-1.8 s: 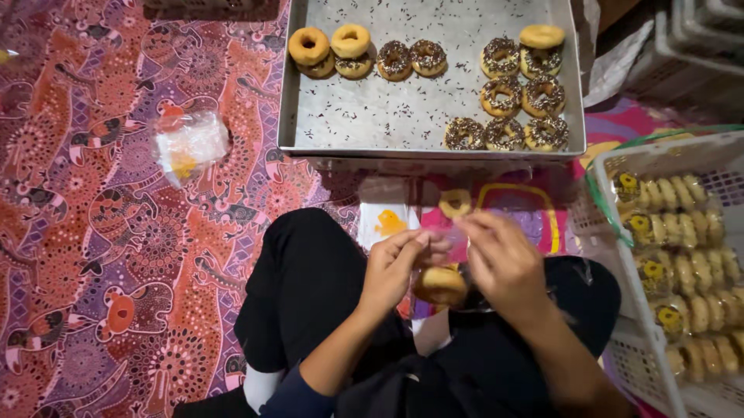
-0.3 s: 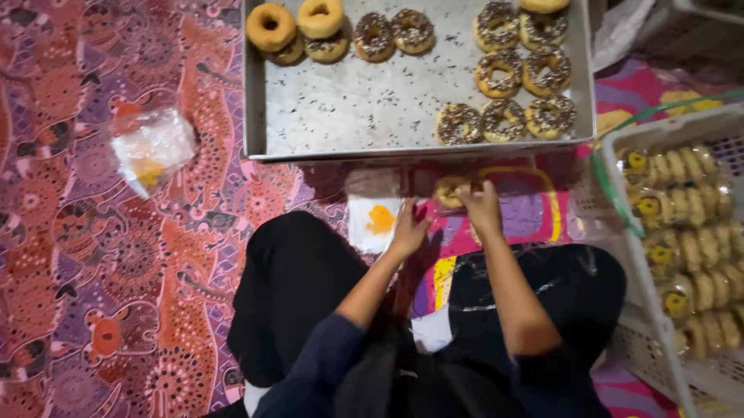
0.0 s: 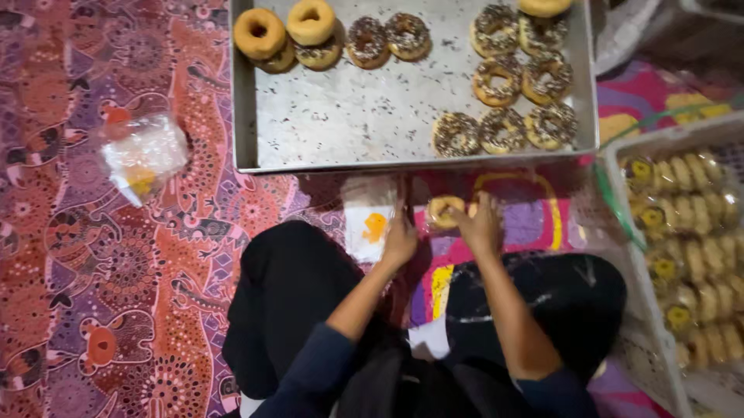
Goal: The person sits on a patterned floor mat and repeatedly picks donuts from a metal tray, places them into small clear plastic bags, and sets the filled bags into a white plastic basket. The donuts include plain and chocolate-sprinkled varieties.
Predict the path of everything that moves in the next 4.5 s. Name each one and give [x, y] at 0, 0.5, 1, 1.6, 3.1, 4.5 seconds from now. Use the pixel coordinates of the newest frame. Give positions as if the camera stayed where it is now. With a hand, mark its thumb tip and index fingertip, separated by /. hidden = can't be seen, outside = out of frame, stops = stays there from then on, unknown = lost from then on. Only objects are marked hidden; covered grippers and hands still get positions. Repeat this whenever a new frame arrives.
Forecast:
chocolate sprinkled donut: [551, 125] [551, 125] [551, 131] [502, 184] [460, 376] [439, 220]
clear bag with yellow logo: hidden [377, 240] [309, 230] [366, 221] [461, 397] [438, 224]
left hand: [410, 229]/[403, 198] [360, 234]/[341, 207] [295, 219]/[311, 208] [339, 214]/[354, 198] [450, 364]/[454, 344] [358, 282]/[347, 255]
right hand: [455, 210]/[477, 197] [354, 214]/[360, 219] [540, 140]/[555, 134] [502, 222]/[549, 158] [474, 348]/[473, 335] [443, 226]/[455, 217]

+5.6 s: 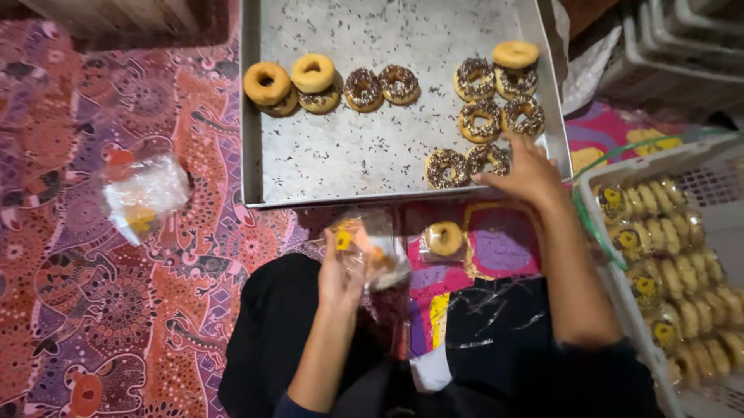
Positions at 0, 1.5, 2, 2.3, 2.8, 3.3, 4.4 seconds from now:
chocolate sprinkled donut: [488, 163] [420, 289] [480, 393] [434, 369] [372, 337] [430, 275] [712, 396]
clear bag with yellow logo: [351, 243] [424, 292] [476, 380] [432, 360] [371, 331] [429, 275] [708, 395]
left hand: [326, 235]/[347, 233] [427, 276]/[431, 262] [460, 345]/[466, 336] [464, 409]/[466, 402] [350, 345]/[346, 345] [408, 293]/[400, 278] [436, 236]/[399, 239]
right hand: [479, 186]/[508, 136] [458, 317]/[496, 285] [480, 359]/[473, 334] [508, 321]/[507, 292] [393, 318]/[384, 317] [439, 282]/[440, 267] outside/[708, 410]

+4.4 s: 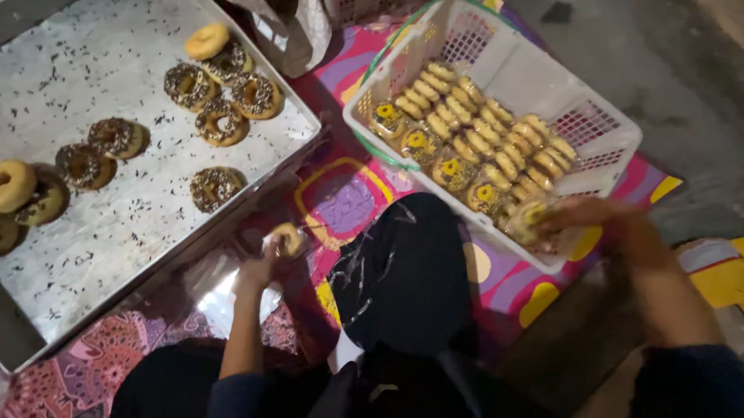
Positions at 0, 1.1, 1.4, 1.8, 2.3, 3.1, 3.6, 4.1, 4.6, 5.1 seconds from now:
donut in clear bag: [285, 240] [433, 86] [405, 80] [410, 91] stops
chocolate sprinkled donut: [217, 188] [217, 188] [217, 188] [217, 188] [217, 188] [176, 199] [208, 301] [287, 362] outside outside
clear bag with yellow logo: [227, 293] [227, 293] [227, 293] [227, 293] [234, 315] [117, 307] [183, 311] [271, 365] outside outside
left hand: [277, 241]/[256, 263] [189, 379]/[194, 373] unknown
right hand: [548, 231]/[539, 228] [432, 112]/[430, 79] [396, 82]/[412, 75] [270, 251]/[254, 245] [200, 320]/[206, 318] [187, 228]/[115, 149] [228, 330]/[209, 261] [255, 348]/[237, 344] [316, 353]/[269, 329] [272, 417]/[265, 407]

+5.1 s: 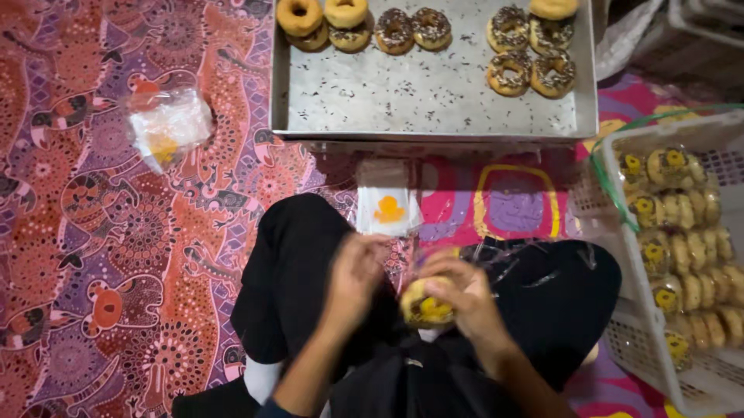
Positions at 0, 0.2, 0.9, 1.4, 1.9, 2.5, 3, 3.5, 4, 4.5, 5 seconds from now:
chocolate sprinkled donut: [428, 303] [395, 279] [446, 192] [458, 186] stops
chocolate sprinkled donut: [508, 73] [508, 73] [508, 73] [508, 73] [508, 73] [450, 187] [398, 187] [438, 267] [434, 293] [377, 263] [329, 238]
clear bag with yellow logo: [428, 301] [395, 274] [446, 192] [458, 186] stops
clear bag with yellow logo: [387, 206] [387, 206] [387, 206] [391, 211] [362, 172] [404, 164] [400, 185] [437, 266] [434, 290] [375, 261] [329, 238]
left hand: [370, 252]/[371, 245] [376, 247]/[381, 249] [379, 231]/[364, 205] [382, 219]/[364, 177] [332, 149]/[355, 149] [368, 152]/[389, 140] [419, 189]/[423, 176] [432, 256]/[446, 253] [437, 263]/[442, 257] [438, 312]/[449, 305] [314, 269]/[312, 264]
right hand: [434, 289]/[429, 280] [409, 244]/[399, 241] [445, 196]/[458, 189] [370, 193]/[374, 191] [466, 118]/[483, 90] [443, 206]/[504, 132] [451, 221]/[479, 186] [457, 264]/[455, 248] [460, 278]/[458, 262] [451, 322]/[437, 282] [363, 255]/[363, 252]

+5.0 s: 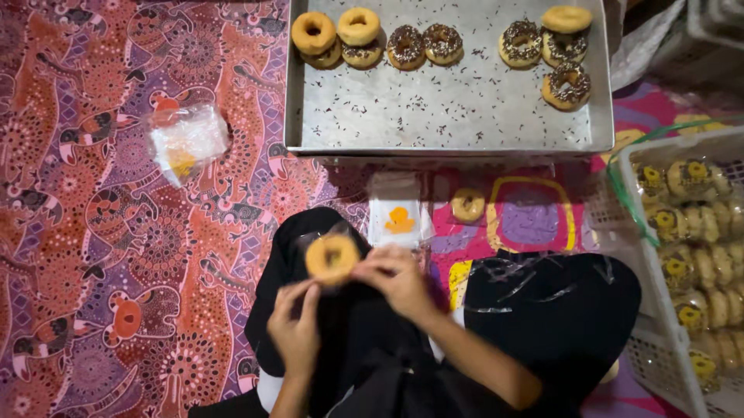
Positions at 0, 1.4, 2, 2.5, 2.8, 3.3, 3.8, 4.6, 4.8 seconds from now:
chocolate sprinkled donut: [332, 258] [468, 202] [468, 202] [468, 202] [468, 202] [468, 202] [468, 202] hidden hidden
chocolate sprinkled donut: [566, 87] [566, 87] [471, 214] [443, 237] [408, 217] [456, 351] [430, 345] [451, 206] [470, 199]
clear bag with yellow logo: [332, 258] [468, 203] [468, 203] [468, 203] [468, 203] [468, 203] [468, 203] hidden hidden
clear bag with yellow logo: [398, 217] [386, 193] [389, 182] [422, 209] [406, 216] [456, 347] [430, 342] [451, 207] [469, 201]
left hand: [318, 291]/[316, 285] [354, 182]/[375, 177] [361, 173]/[388, 164] [428, 212]/[433, 203] [404, 220]/[404, 212] [448, 301]/[460, 302] [414, 291]/[433, 287] [367, 258]/[359, 232] [383, 219]/[368, 191]
right hand: [367, 275]/[367, 272] [444, 204]/[442, 191] [473, 226]/[527, 140] [435, 246]/[491, 185] [440, 250]/[451, 215] [475, 282]/[481, 270] [439, 309]/[434, 302] [452, 216]/[466, 208] [433, 194]/[441, 183]

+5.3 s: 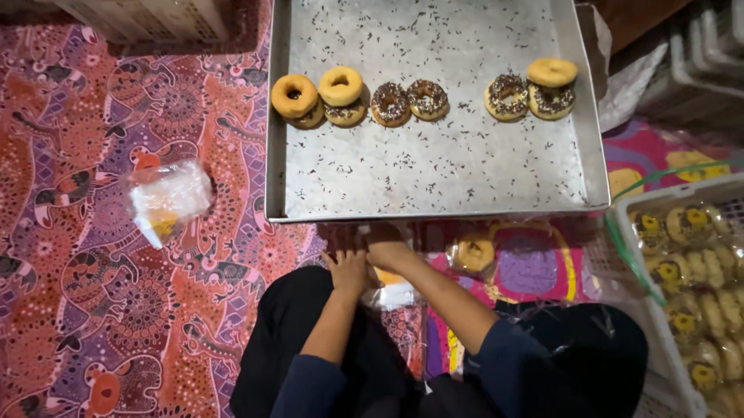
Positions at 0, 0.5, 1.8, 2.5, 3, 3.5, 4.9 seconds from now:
golden donut with sprinkled side: [552, 72] [552, 72] [421, 264] [450, 385] [425, 401] [378, 326] [729, 209]
clear bag with yellow logo: [389, 274] [384, 276] [428, 314] outside outside [386, 342] outside
left hand: [383, 288]/[362, 238] [359, 265]/[352, 252] [438, 316]/[429, 289] outside [412, 398]/[419, 391] [369, 359]/[367, 347] [501, 274]/[496, 270]
right hand: [374, 252]/[369, 232] [393, 318]/[379, 285] [468, 353]/[483, 303] [534, 342]/[545, 324] [441, 387]/[425, 378] [407, 343]/[409, 326] [723, 236]/outside

